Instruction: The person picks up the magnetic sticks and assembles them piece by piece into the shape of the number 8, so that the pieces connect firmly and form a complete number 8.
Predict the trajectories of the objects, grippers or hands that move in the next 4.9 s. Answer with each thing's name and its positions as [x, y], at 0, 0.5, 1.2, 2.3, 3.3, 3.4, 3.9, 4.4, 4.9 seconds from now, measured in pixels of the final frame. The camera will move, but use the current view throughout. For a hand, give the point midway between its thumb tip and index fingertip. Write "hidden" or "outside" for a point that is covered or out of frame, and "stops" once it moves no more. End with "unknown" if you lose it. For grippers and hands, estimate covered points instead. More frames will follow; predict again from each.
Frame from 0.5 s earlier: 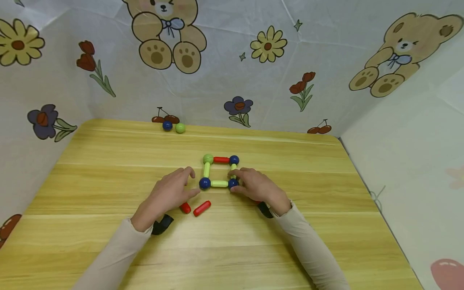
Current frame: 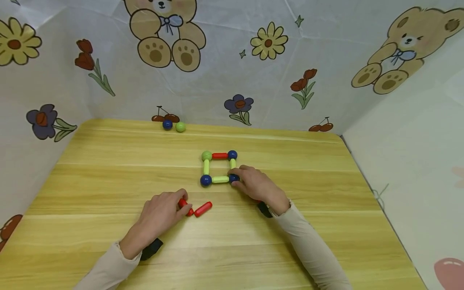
red magnetic stick: [186, 207] [186, 202] [195, 190] [206, 190] stops
green magnetic ball: [181, 126] [181, 126] [181, 126] [181, 126] [181, 126] [181, 126] [181, 126] [180, 127] [188, 140]
left hand: [191, 206] [192, 199] [198, 192] [209, 194] [207, 191] [205, 184] [182, 130] [186, 126] [193, 138]

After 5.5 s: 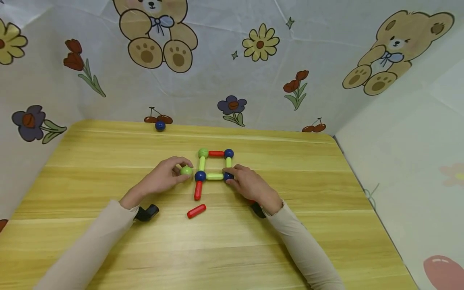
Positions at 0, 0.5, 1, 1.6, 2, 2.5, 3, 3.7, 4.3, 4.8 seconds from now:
green magnetic ball: [186, 172] [188, 188] [188, 195] [192, 200] stops
left hand: [193, 172] [193, 189] [195, 198] [198, 203] [200, 203] [202, 202] [204, 200] [203, 201] stops
right hand: [227, 177] [227, 177] [228, 176] [228, 176] [228, 175] [228, 175] [228, 175] [214, 192] [203, 215] [207, 217]

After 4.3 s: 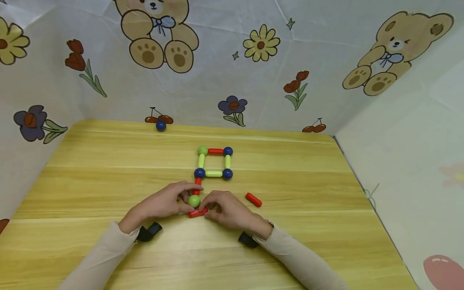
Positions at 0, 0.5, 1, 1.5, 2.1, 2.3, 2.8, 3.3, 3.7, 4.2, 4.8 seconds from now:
red magnetic stick: [198, 213] [199, 214] [210, 204] stops
blue magnetic ball: [161, 126] [161, 126] [161, 126] [161, 126] [161, 126] [161, 126] [161, 126] [161, 126] [159, 126] [169, 135] [212, 167]
left hand: [201, 200] [201, 200] [201, 201] [202, 203] [208, 207] [206, 208] stops
right hand: [204, 214] [207, 216] [216, 206] [218, 204] [219, 202] [221, 197] [214, 163] [180, 133] [164, 125] [166, 137] [209, 168]

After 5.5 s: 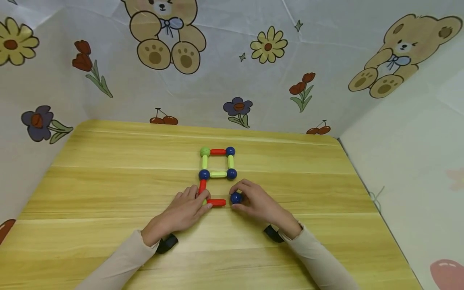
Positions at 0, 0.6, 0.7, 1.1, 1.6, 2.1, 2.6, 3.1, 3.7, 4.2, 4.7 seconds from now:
red magnetic stick: [255, 200] [255, 200] [255, 200] [255, 200] [255, 200] [259, 200] [250, 188] [236, 185] [233, 188] stops
right hand: [233, 202] [231, 205] [230, 205] [229, 206] [240, 198] [257, 200] [249, 189] [237, 182] stops

